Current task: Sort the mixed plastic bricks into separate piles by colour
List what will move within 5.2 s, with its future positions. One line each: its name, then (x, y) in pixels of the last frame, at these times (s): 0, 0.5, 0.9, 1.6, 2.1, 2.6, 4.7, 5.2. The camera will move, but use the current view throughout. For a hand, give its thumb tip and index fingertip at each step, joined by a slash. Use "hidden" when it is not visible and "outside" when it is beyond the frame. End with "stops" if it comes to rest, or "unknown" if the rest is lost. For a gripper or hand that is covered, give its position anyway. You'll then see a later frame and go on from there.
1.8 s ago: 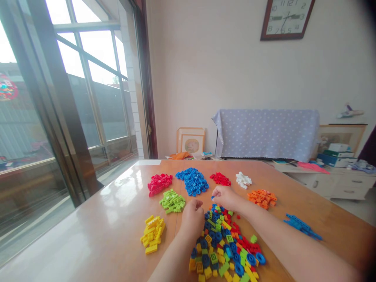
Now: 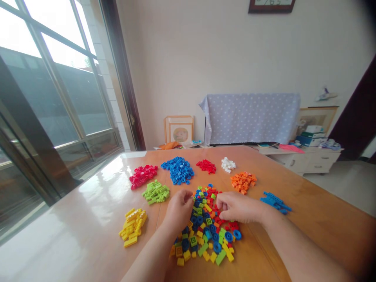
small red bricks: (219, 207) (218, 201) (220, 202) (217, 204) (217, 207) (218, 211) (212, 170) hidden
right hand: (224, 218)/(222, 212) (222, 201)/(220, 205) (225, 204)/(222, 205) (220, 207)/(219, 206) (230, 212)/(226, 211) (225, 217)/(223, 217) (212, 162)/(212, 164) (223, 184)/(223, 187)

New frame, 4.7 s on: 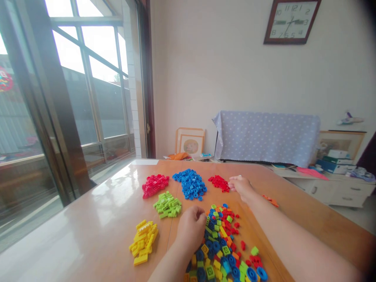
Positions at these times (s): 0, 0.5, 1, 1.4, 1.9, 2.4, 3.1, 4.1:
small lime green brick: hidden hidden hidden hidden (234, 223) (203, 210) (169, 195) hidden
left hand: (203, 217)/(205, 218) (206, 217)/(207, 219) (206, 216)/(207, 218) (206, 216)/(207, 217) (221, 223)/(221, 223) (213, 217)/(213, 217) (173, 206)/(175, 201) (210, 224)/(215, 224)
right hand: (228, 180)/(229, 181) (245, 207)/(245, 210) (259, 254)/(256, 248) (251, 242)/(251, 241) (238, 230)/(240, 230) (227, 234)/(220, 223) (234, 223)/(230, 221) (243, 255)/(235, 252)

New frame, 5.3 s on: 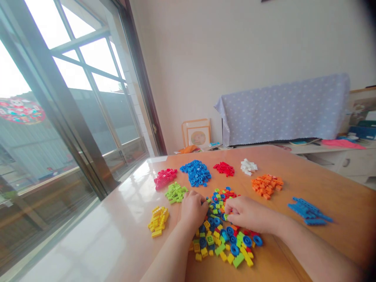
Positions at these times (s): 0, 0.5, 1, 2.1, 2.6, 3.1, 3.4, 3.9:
left hand: (205, 203)/(206, 206) (179, 190)/(179, 191) (174, 192)/(174, 192) (193, 195)/(194, 196) (186, 194)/(189, 192) (195, 199)/(198, 203) (195, 196)/(198, 195) (203, 199)/(207, 197)
right hand: (233, 218)/(231, 219) (231, 217)/(232, 218) (233, 216)/(233, 217) (224, 207)/(220, 202) (227, 201)/(225, 202) (236, 191)/(231, 190) (237, 192)/(233, 191) (233, 209)/(231, 210)

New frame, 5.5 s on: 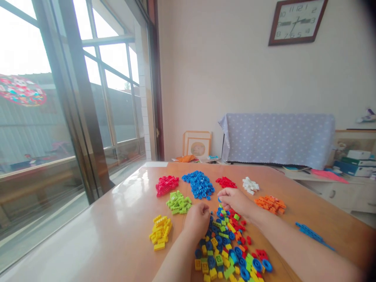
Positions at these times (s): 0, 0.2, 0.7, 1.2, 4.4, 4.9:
small blue brick: (220, 200) (211, 192) hidden hidden hidden hidden
left hand: (207, 212)/(210, 214) (206, 213)/(210, 214) (206, 214)/(210, 215) (205, 213)/(209, 210) (210, 215)/(214, 217) (211, 219)/(216, 218)
right hand: (221, 200)/(219, 198) (214, 191)/(213, 189) (205, 179)/(206, 179) (217, 211)/(215, 210) (217, 202)/(221, 209) (234, 228)/(230, 226)

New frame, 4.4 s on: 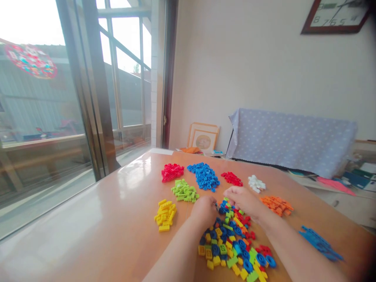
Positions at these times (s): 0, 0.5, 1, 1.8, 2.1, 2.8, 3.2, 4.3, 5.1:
left hand: (216, 205)/(219, 208) (217, 209)/(221, 209) (217, 211)/(224, 212) (220, 213)/(227, 215) (221, 212)/(227, 213) (224, 204)/(227, 200) (229, 201)/(226, 195) (256, 228)/(248, 226) (158, 207)/(158, 201)
right hand: (225, 194)/(228, 201) (240, 221)/(235, 219) (247, 225)/(243, 223) (245, 223)/(241, 219) (244, 216)/(241, 215) (256, 214)/(255, 218) (257, 216)/(256, 221) (262, 209)/(260, 215) (256, 214)/(256, 220)

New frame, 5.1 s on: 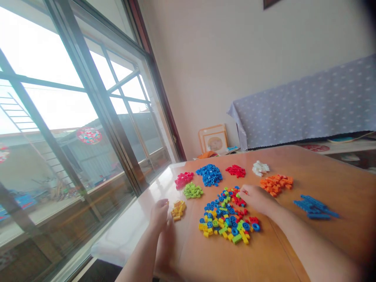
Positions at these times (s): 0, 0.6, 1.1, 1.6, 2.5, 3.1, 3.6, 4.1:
pile of mixed-colour plastic bricks: (228, 217) (228, 217) (228, 217) (234, 217) (237, 209) (232, 207) (236, 208) (230, 208)
left hand: (168, 204)/(169, 201) (168, 207)/(170, 201) (183, 199)/(185, 195) (238, 251)/(225, 204) (243, 208)/(233, 194) (259, 222)/(245, 195) (236, 201)/(233, 192) (202, 199)/(205, 197)
right hand: (241, 194)/(244, 199) (240, 194)/(244, 200) (241, 196)/(245, 201) (232, 193)/(235, 193) (250, 178)/(247, 183) (241, 186)/(242, 193) (241, 185)/(243, 194) (241, 186)/(244, 195)

